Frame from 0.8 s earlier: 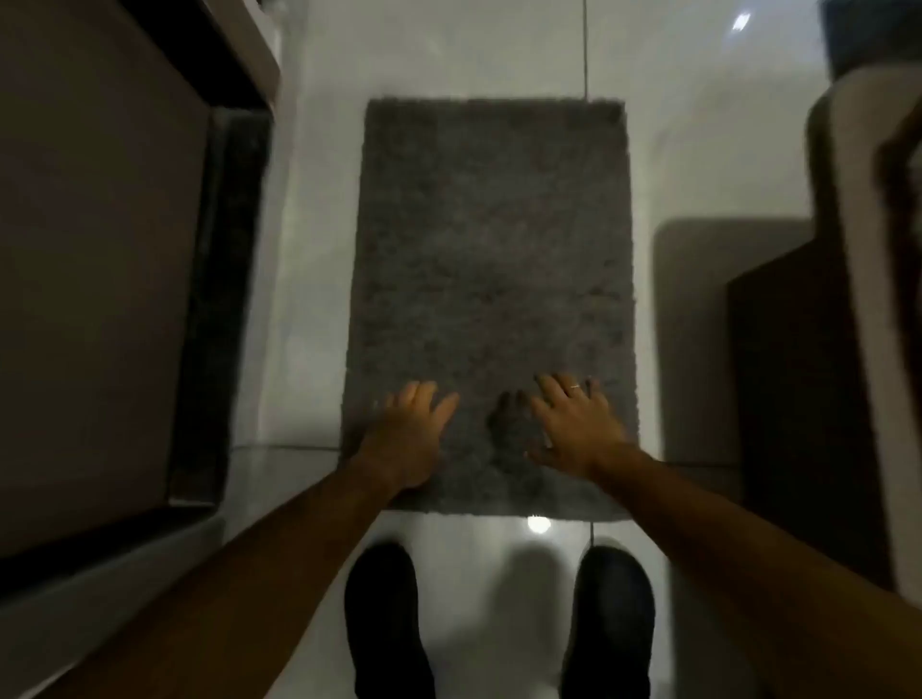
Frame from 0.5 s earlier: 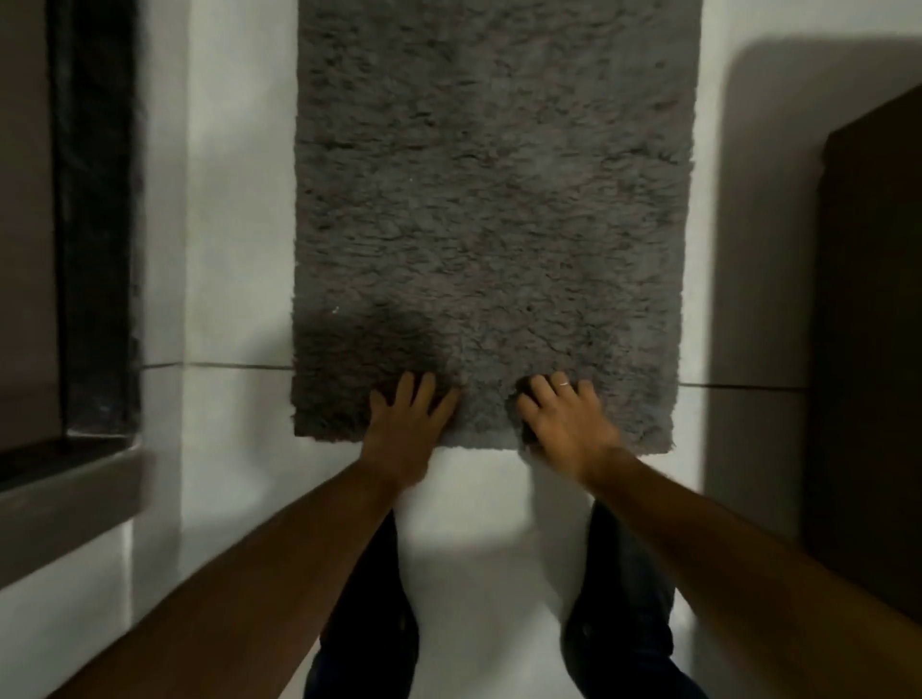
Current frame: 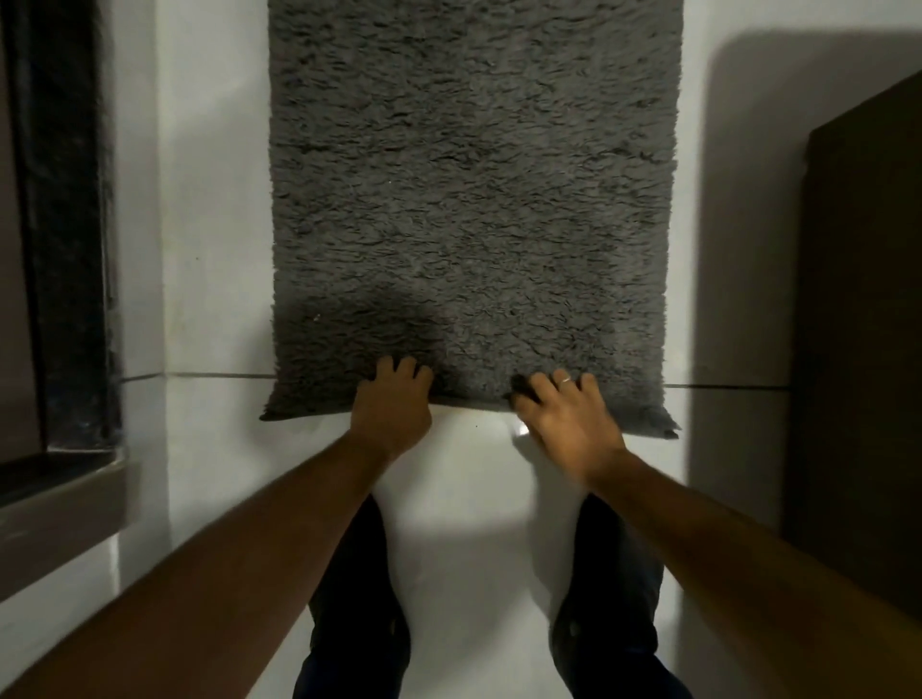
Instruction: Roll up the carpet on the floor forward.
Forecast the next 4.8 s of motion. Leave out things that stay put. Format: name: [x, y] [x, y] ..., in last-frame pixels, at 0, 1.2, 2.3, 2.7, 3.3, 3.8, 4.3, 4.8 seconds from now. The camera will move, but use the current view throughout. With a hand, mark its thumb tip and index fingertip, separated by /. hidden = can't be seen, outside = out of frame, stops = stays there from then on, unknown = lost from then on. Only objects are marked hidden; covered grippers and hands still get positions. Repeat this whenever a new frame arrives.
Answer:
gray shaggy carpet with cream backing: [473, 187] [476, 183] [467, 214] [469, 189] [461, 196] [462, 320] [461, 263] [469, 371]
left hand: [411, 397]/[418, 378] [406, 309]/[401, 292] [429, 453]/[422, 390] [443, 334]/[408, 231] [420, 315]/[414, 260] [436, 475]/[429, 380] [419, 354]/[398, 242] [410, 408]/[415, 333]
right hand: [543, 425]/[530, 404] [509, 345]/[535, 310] [499, 387]/[515, 360] [475, 358]/[520, 260] [511, 315]/[522, 239] [502, 391]/[499, 332] [464, 299]/[507, 189] [495, 416]/[502, 338]

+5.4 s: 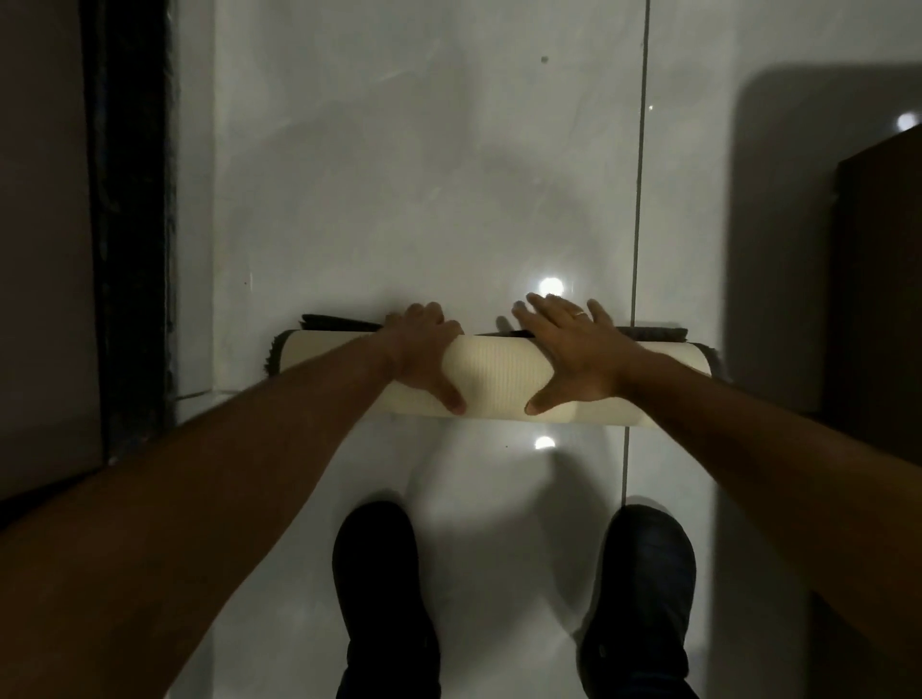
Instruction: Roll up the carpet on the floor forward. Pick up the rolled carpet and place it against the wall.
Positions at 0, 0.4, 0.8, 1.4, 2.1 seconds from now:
gray shaggy carpet with cream backing: [496, 375] [472, 337] outside hidden hidden
left hand: [460, 414]/[458, 338] [461, 353]/[451, 254] outside unknown
right hand: [522, 407]/[516, 305] [474, 376]/[469, 305] outside unknown

